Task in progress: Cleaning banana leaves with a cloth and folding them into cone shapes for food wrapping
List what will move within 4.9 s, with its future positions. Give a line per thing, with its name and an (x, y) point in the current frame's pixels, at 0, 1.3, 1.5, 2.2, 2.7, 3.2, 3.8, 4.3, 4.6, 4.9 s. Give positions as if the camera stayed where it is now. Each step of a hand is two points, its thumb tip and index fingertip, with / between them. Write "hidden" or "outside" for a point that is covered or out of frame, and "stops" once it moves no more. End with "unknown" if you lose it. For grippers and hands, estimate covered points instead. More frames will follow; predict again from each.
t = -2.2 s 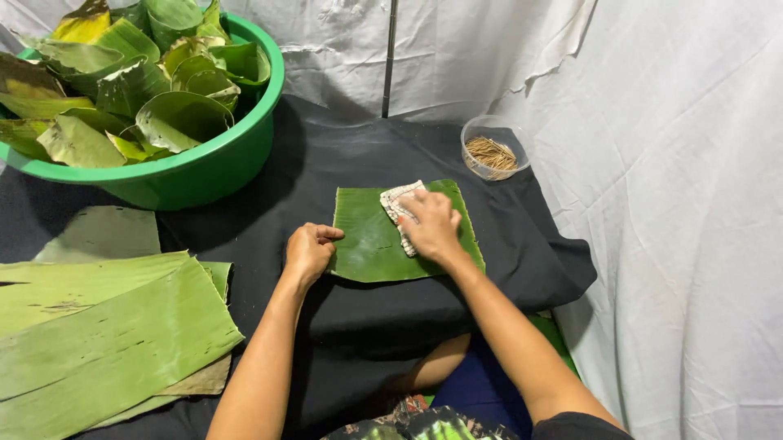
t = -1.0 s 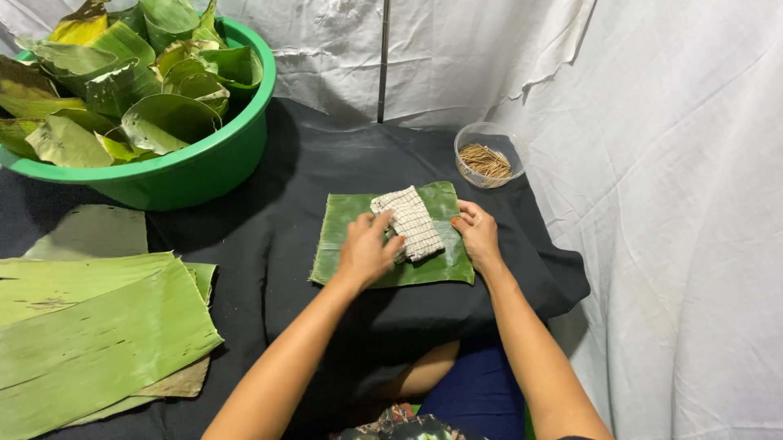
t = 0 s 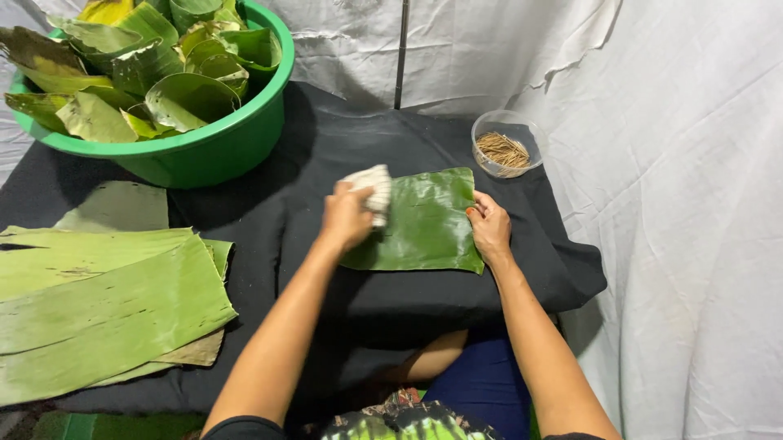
green banana leaf piece: (414, 222) (406, 221) (409, 223) (407, 222) (391, 224) (407, 226) (403, 225) (405, 222) (401, 222) (399, 227)
white checked cloth: (372, 193) (429, 257) (360, 258) (396, 240) (442, 200) (387, 195) (409, 215) (406, 204) (452, 199) (466, 223)
left hand: (366, 215)/(372, 193) (409, 279)/(427, 266) (339, 277)/(360, 264) (380, 260)/(397, 249) (423, 224)/(442, 206) (377, 213)/(389, 203) (417, 239)/(413, 212) (340, 240)/(321, 201) (330, 240)/(331, 221) (327, 245)/(333, 237)
right hand: (469, 213)/(467, 190) (470, 214)/(468, 192) (470, 216)/(468, 193) (468, 216)/(464, 195) (467, 216)/(463, 195) (465, 217)/(463, 195) (466, 212)/(463, 193) (370, 240)/(377, 215) (440, 231)/(426, 206) (500, 201)/(494, 186)

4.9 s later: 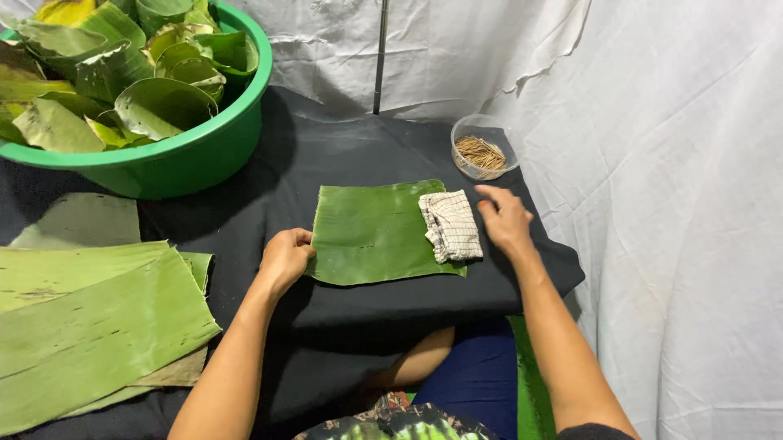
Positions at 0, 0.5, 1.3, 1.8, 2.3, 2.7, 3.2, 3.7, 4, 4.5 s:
green banana leaf piece: (385, 232) (383, 234) (384, 232) (381, 232) (382, 230) (381, 227) (369, 222) (364, 222) (379, 206) (376, 227)
white checked cloth: (450, 225) (450, 225) (450, 225) (450, 225) (450, 225) (465, 202) (450, 221) stops
clear plastic tub of toothpicks: (485, 147) (485, 147) (485, 147) (470, 140) stops
left hand: (313, 254)/(319, 245) (311, 253)/(316, 243) (309, 253)/(316, 243) (309, 255)/(318, 244) (310, 246)/(317, 239) (314, 241)/(318, 237) (300, 234)/(312, 218) (289, 235)/(301, 216) (297, 237)/(302, 221) (306, 216)/(307, 215)
right hand: (482, 204)/(476, 190) (503, 196)/(504, 187) (520, 168)/(533, 144) (484, 177)/(482, 168) (469, 188)/(476, 180) (476, 220)/(473, 195) (406, 263)/(402, 227) (439, 243)/(426, 237) (465, 196)/(464, 186) (440, 201)/(449, 182)

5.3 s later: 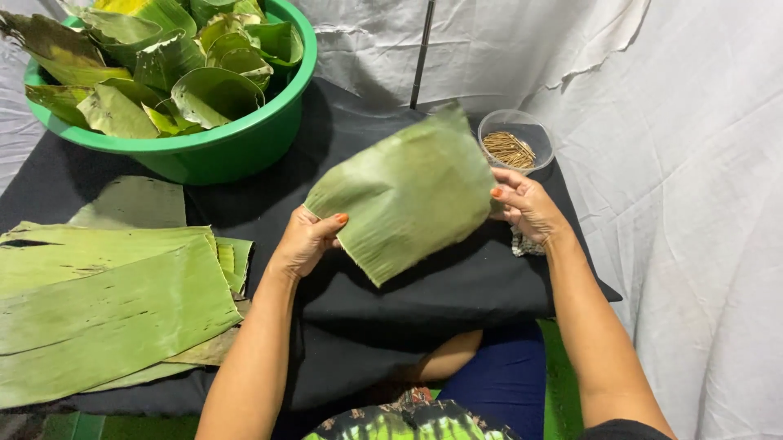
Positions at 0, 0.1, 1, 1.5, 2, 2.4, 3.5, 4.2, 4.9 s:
green banana leaf piece: (404, 196) (406, 191) (408, 253) (401, 246) (401, 237) (406, 230) (414, 239) (423, 236) (440, 248)
left hand: (345, 219)/(344, 203) (347, 218)/(345, 205) (365, 236)/(378, 216) (363, 227)/(381, 212) (361, 226)/(371, 194) (364, 225)/(373, 194) (375, 234)/(386, 211) (376, 226)/(392, 217) (356, 235)/(379, 206)
right hand: (491, 190)/(486, 169) (489, 197)/(486, 179) (477, 206)/(477, 198) (439, 227)/(436, 220) (433, 221)/(439, 222) (436, 214)/(446, 216) (440, 217)/(452, 204) (448, 227)/(448, 216) (456, 232)/(449, 222)

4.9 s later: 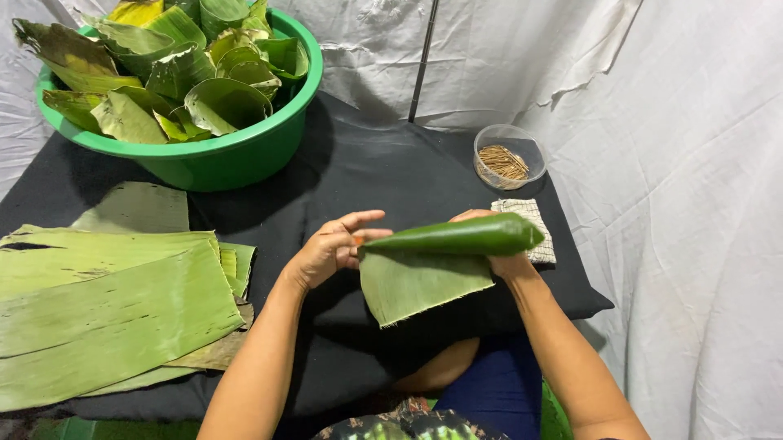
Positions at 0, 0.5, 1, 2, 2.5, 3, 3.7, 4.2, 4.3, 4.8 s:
green banana leaf piece: (438, 254) (437, 254) (430, 255) (431, 254) (428, 254) (427, 213) (466, 229) (465, 251) (462, 248) (457, 249)
left hand: (357, 241)/(379, 214) (381, 249)/(389, 231) (390, 273)/(401, 241) (393, 258)/(409, 252) (413, 291)/(412, 264) (413, 252)/(404, 197) (442, 253)/(457, 227) (448, 214)/(432, 212) (444, 212)/(428, 214) (451, 223)/(442, 218)
right hand: (454, 239)/(447, 230) (452, 239)/(441, 205) (455, 251)/(452, 247) (449, 244)/(450, 240) (447, 230)/(442, 203) (433, 227)/(459, 199) (466, 232)/(472, 210) (459, 248)/(466, 213) (450, 255)/(463, 207) (434, 267)/(453, 210)

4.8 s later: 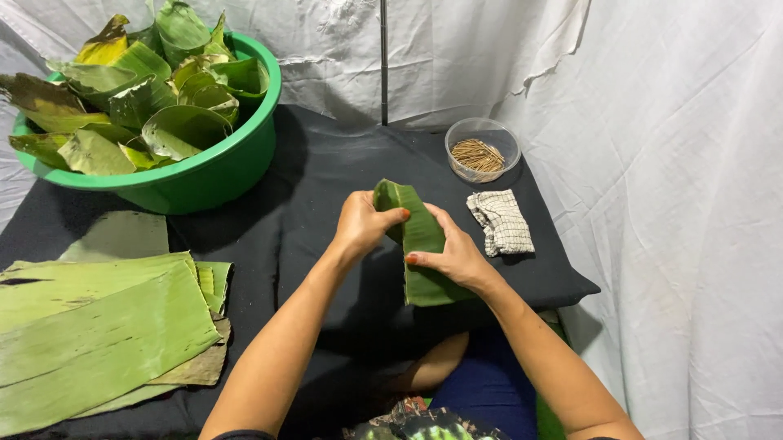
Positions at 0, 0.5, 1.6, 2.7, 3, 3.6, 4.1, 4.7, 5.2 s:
green banana leaf piece: (422, 242) (411, 229) (391, 206) (408, 183) (407, 186) (426, 159) (418, 157) (413, 157) (420, 154)
wooden toothpick: hidden hidden hidden hidden hidden hidden hidden (477, 134) (439, 158)
left hand: (414, 216)/(406, 213) (411, 218)/(401, 210) (407, 227)/(396, 210) (421, 201)/(431, 169) (426, 209)/(430, 189) (430, 162)/(428, 151) (421, 160)/(418, 153) (419, 160)/(416, 154) (428, 159)/(422, 151)
right hand: (399, 262)/(417, 203) (406, 258)/(411, 234) (406, 250)/(417, 240) (420, 219)/(431, 215) (421, 223)/(432, 219) (478, 149)/(479, 140) (463, 161)/(466, 159) (479, 140)/(479, 143) (442, 160)/(439, 156)

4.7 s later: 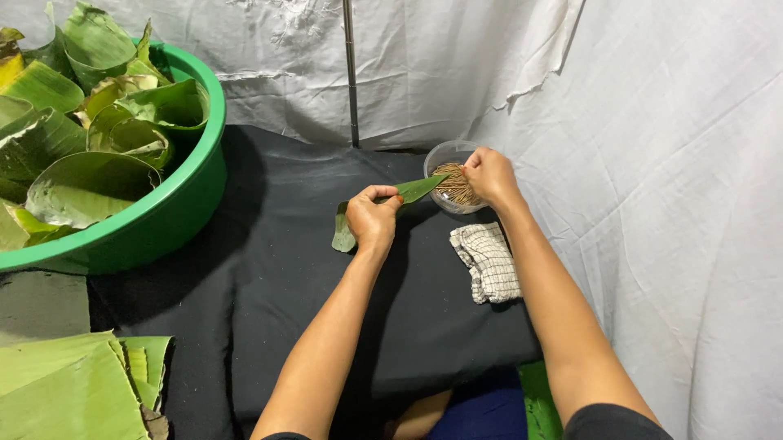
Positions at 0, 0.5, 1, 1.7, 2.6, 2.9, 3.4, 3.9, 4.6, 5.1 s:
green banana leaf piece: (391, 196) (399, 199) (406, 204) (403, 211) (400, 226) (400, 225) (387, 246) (369, 256) (370, 264) (365, 246)
wooden toothpick: (462, 166) (421, 205) (422, 213) (420, 220) (413, 232) (411, 233) hidden hidden hidden hidden
left hand: (399, 199)/(395, 193) (409, 202)/(401, 194) (416, 213)/(409, 207) (417, 222)/(404, 220) (406, 233)/(396, 230) (404, 235)/(395, 233) (388, 255)/(398, 229) (358, 280)/(368, 212) (349, 257)/(346, 212) (351, 260)/(357, 243)
right hand: (465, 173)/(465, 176) (424, 206)/(421, 202) (427, 214)/(428, 213) (423, 224)/(425, 219) (413, 238)/(418, 234) (413, 239)/(417, 237) (425, 261)/(426, 236) (429, 276)/(426, 251) (404, 299)/(396, 271) (393, 305)/(395, 262)

